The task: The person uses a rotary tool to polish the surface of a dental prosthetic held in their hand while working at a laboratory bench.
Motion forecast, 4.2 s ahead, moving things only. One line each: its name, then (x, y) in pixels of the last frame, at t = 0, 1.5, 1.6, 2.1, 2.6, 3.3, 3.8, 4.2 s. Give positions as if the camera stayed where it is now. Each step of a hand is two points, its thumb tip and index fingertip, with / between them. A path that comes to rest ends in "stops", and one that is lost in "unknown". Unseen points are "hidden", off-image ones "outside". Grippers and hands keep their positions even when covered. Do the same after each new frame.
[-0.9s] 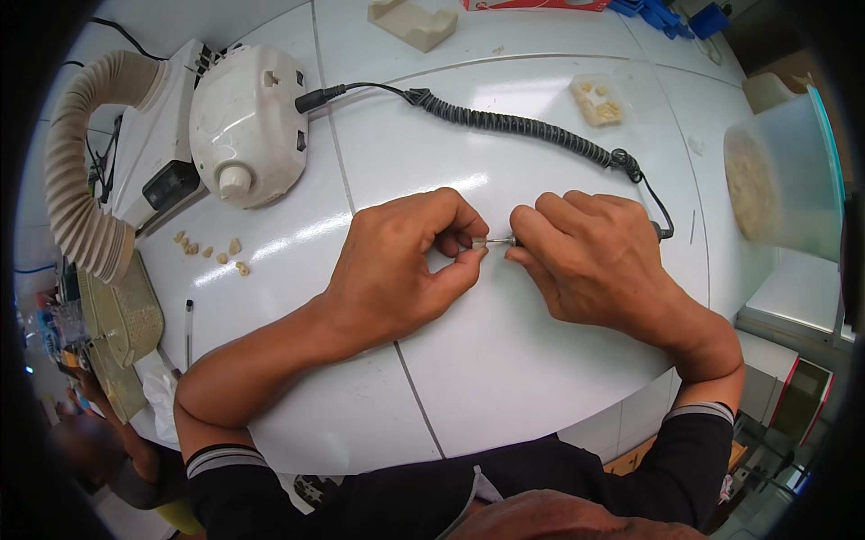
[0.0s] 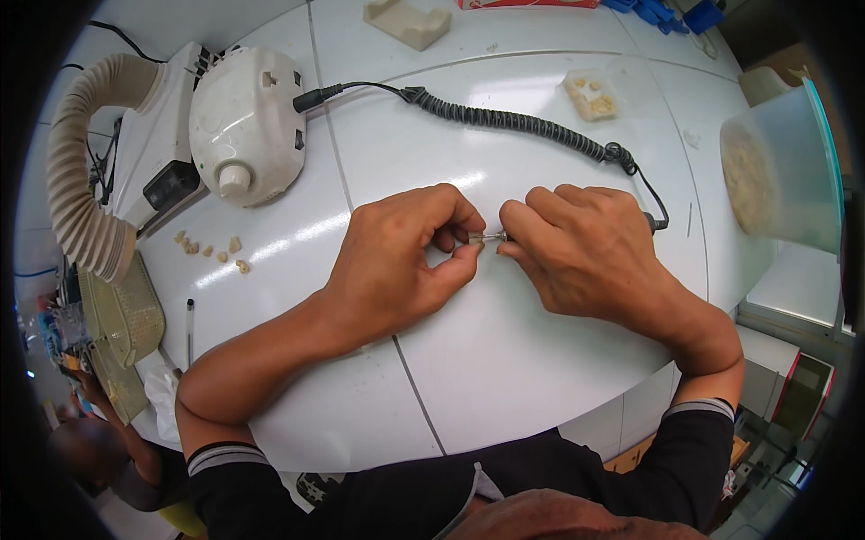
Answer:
small ivory dental crown: (476, 238) (452, 236) (453, 237) (456, 241) stops
left hand: (470, 249)/(468, 232) (457, 243)/(445, 223) (458, 243)/(445, 224) (461, 248)/(449, 229) stops
right hand: (513, 247)/(534, 232) (496, 250)/(527, 238) stops

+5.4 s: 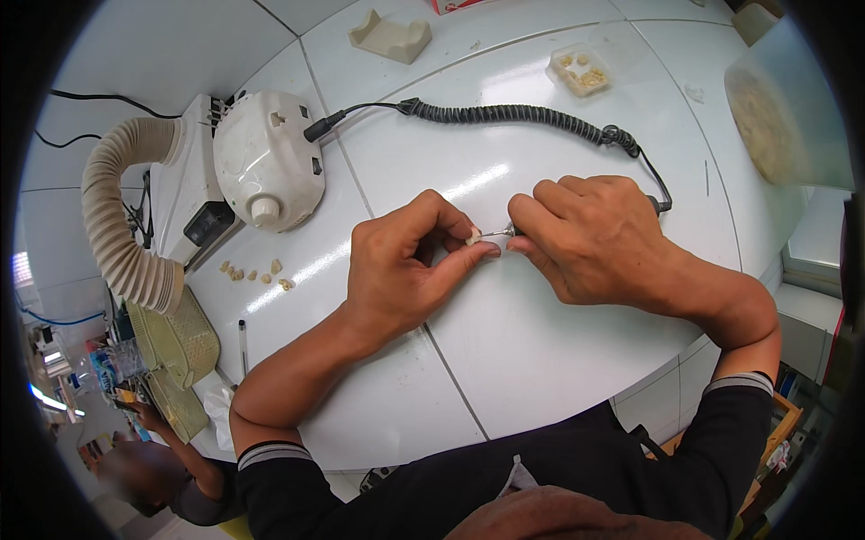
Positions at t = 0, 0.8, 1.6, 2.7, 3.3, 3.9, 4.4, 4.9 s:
left hand: (486, 248)/(458, 237) (486, 248)/(469, 223) (480, 252)/(459, 243) (483, 253)/(457, 246) (485, 245)/(464, 237) (484, 246)/(473, 227) (481, 246)/(469, 222) (480, 245)/(465, 230)

